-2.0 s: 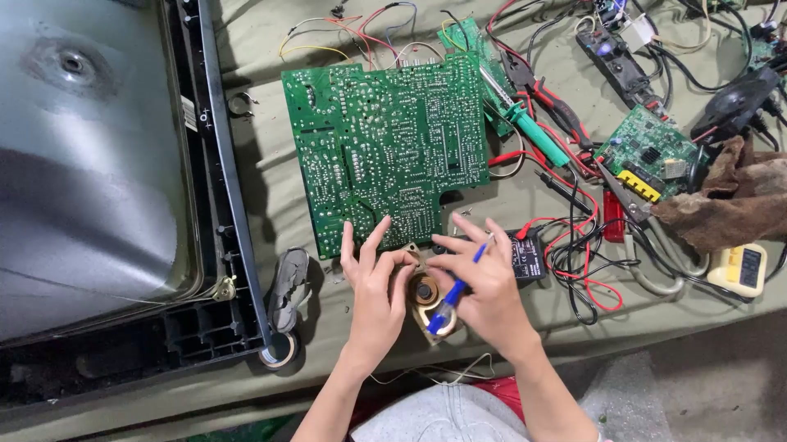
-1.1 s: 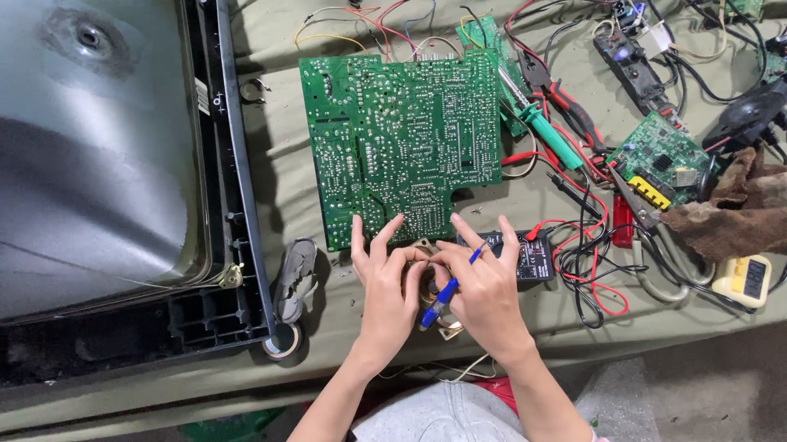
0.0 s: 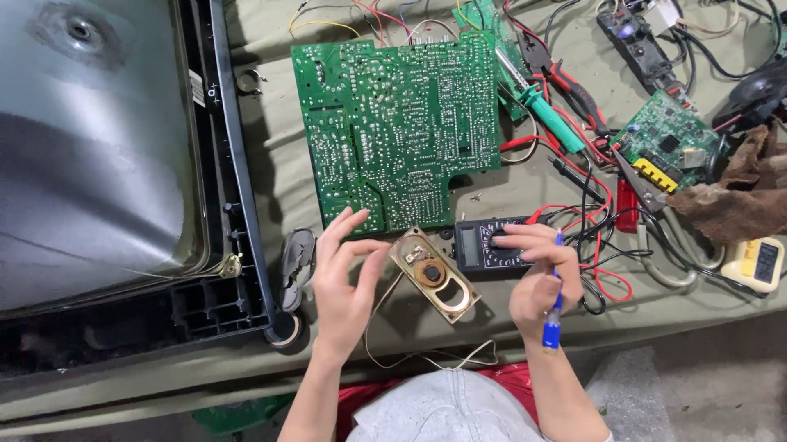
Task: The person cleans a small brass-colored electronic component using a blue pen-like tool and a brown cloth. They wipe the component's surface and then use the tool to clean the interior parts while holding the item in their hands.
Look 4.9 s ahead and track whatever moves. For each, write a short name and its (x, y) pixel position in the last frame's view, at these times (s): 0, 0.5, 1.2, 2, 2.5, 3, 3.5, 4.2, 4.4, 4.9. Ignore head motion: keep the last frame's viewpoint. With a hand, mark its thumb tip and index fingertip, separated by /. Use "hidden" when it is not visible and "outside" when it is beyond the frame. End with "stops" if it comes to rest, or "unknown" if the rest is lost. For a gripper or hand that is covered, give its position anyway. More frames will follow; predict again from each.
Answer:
blue pen-like screwdriver: (555, 292) (537, 280) (525, 289) (470, 335) (470, 332) (476, 324) (483, 319) (480, 329) (482, 326) (470, 331)
left hand: (384, 249)/(387, 247) (370, 278)/(383, 284) (399, 291)/(382, 279) (399, 290)/(383, 258) (396, 289)/(382, 256) (396, 282)/(387, 272) (399, 278)/(390, 270) (403, 278)/(395, 268) (401, 275)/(395, 266) (398, 271)/(393, 264)
right hand: (560, 286)/(524, 262) (534, 260)/(505, 243) (517, 262)/(503, 250) (425, 316)/(433, 316) (426, 301)/(426, 301) (431, 307)/(429, 302) (434, 300)/(432, 295) (432, 306)/(432, 304) (431, 307)/(432, 303) (426, 297)/(431, 298)

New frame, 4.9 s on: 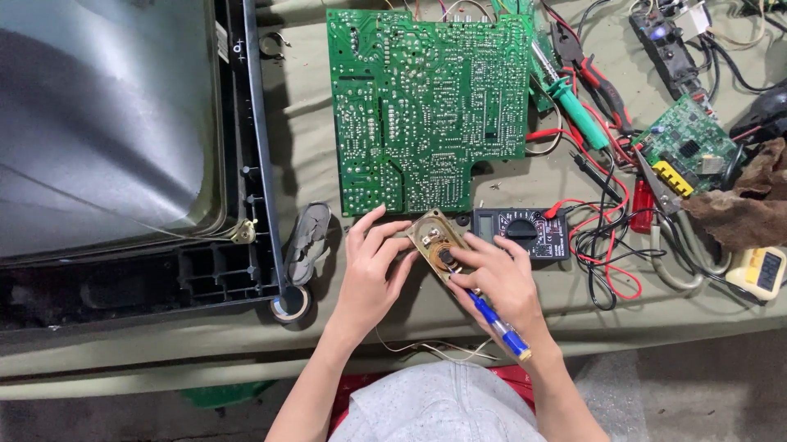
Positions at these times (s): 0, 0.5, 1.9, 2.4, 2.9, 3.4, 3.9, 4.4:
blue pen-like screwdriver: (491, 316) (484, 319) (494, 303) (486, 322) (481, 334) (506, 320) (508, 310) (505, 305)
left hand: (418, 252)/(414, 245) (407, 243)/(426, 232) (430, 275)/(419, 236) (434, 280)/(425, 237) (432, 283)/(419, 245) (437, 289)/(425, 246) (435, 286)/(429, 252) (439, 282)/(431, 249)
right hand: (448, 280)/(453, 280) (445, 274)/(448, 277) (450, 278)/(452, 275) (445, 279)/(448, 277) (442, 283)/(446, 282) (453, 289)/(450, 279) (455, 293)/(473, 290) (454, 282)/(469, 288)

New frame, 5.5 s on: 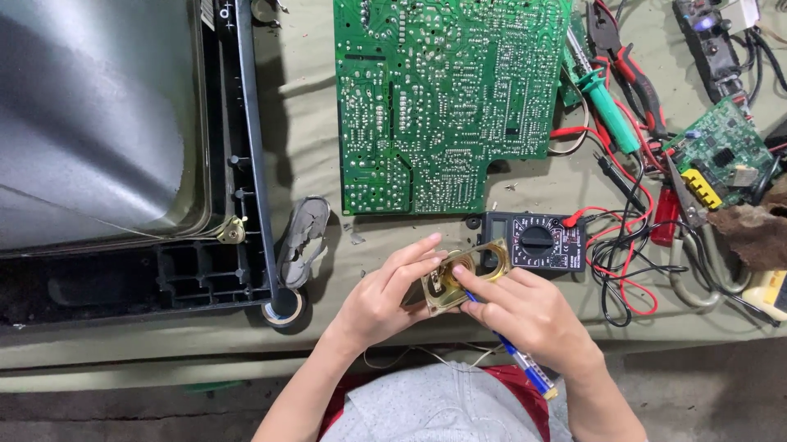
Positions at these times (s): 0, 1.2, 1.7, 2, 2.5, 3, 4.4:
blue pen-like screwdriver: (515, 351) (534, 331) (527, 329) (519, 348) (539, 330) (520, 334) (523, 330)
right hand: (464, 306)/(484, 309) (475, 300)/(491, 306) (468, 298)/(482, 303) (463, 296)/(472, 298) (478, 300)/(491, 300) (461, 314)/(486, 308) (458, 305)/(476, 303)

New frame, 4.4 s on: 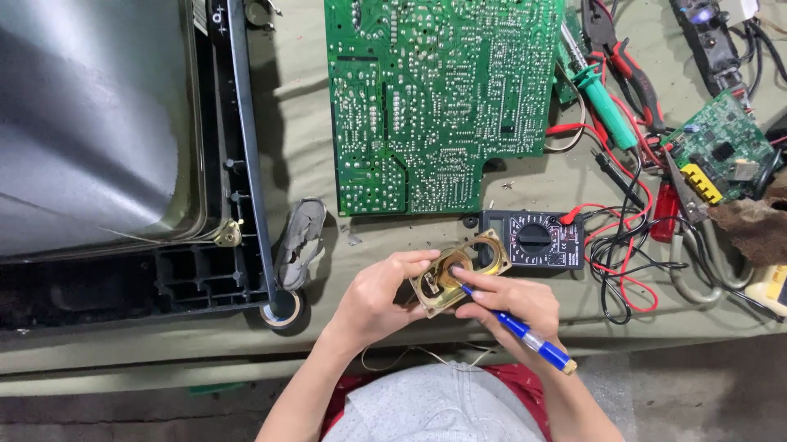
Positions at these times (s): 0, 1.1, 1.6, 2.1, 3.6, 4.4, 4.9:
small brass-colored speaker: (459, 271) (467, 278) (464, 283) (457, 286) (427, 285) (414, 299) (417, 272)
blue pen-like screwdriver: (519, 329) (622, 228) (593, 193) stops
brown cloth: (751, 225) (751, 225) (751, 225) hidden (559, 250) (534, 272) (525, 275)
left hand: (447, 297)/(428, 266) (445, 309)/(430, 261) (447, 317)/(439, 261) (444, 321)/(437, 270) (428, 313)/(419, 282) (402, 334)/(394, 328) (401, 302)/(400, 316)
right hand: (453, 305)/(471, 302) (605, 257)/(597, 251) (746, 193)/outside unknown

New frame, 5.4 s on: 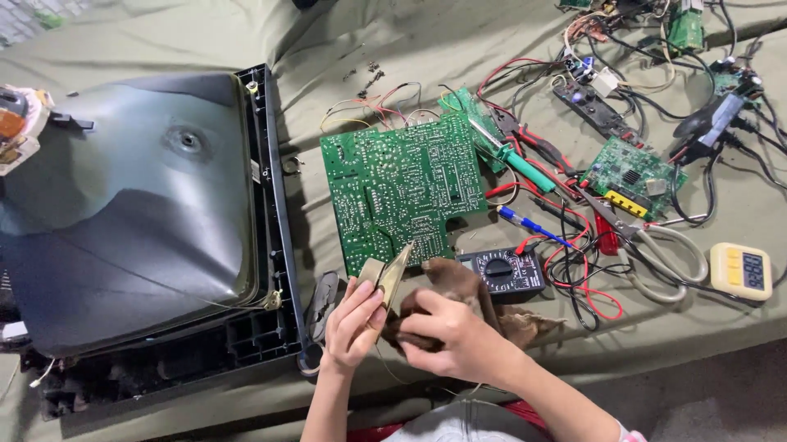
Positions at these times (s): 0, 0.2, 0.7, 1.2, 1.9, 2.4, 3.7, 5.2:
brown cloth: (473, 304) (498, 316) (473, 300) (476, 306) (441, 321) (435, 319) (422, 335) (443, 325)
left hand: (383, 307)/(376, 314) (385, 301)/(377, 310) (391, 304)/(380, 293) (389, 297)/(374, 288) (393, 298)/(369, 278) (387, 290)/(370, 281) (397, 304)/(374, 289) (388, 287)/(361, 277)
right hand: (405, 328)/(412, 324) (417, 300)/(414, 281) (408, 323)/(401, 309) (414, 305)/(402, 291) (425, 279)/(416, 253) (420, 275)/(424, 253) (404, 276)/(402, 258) (451, 259)/(443, 240)

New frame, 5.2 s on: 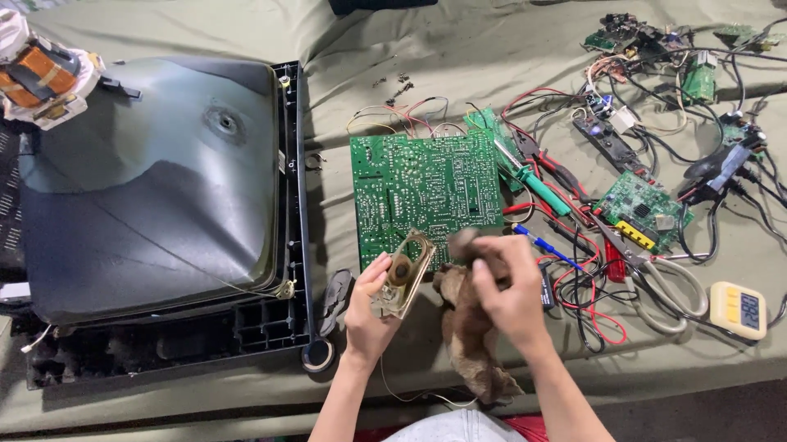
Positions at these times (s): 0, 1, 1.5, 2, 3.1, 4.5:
brown cloth: (472, 325) (483, 322) (518, 318) (515, 305) (485, 285) (510, 298)
left hand: (412, 286)/(388, 273) (406, 298)/(380, 276) (405, 297)/(377, 274) (403, 296)/(375, 270) (402, 301)/(383, 277) (415, 309)/(399, 290)
right hand: (477, 266)/(472, 246) (521, 257)/(520, 244) (492, 256)/(516, 216) (482, 258)/(490, 255) (404, 292)/(390, 279) (438, 288)/(428, 274)

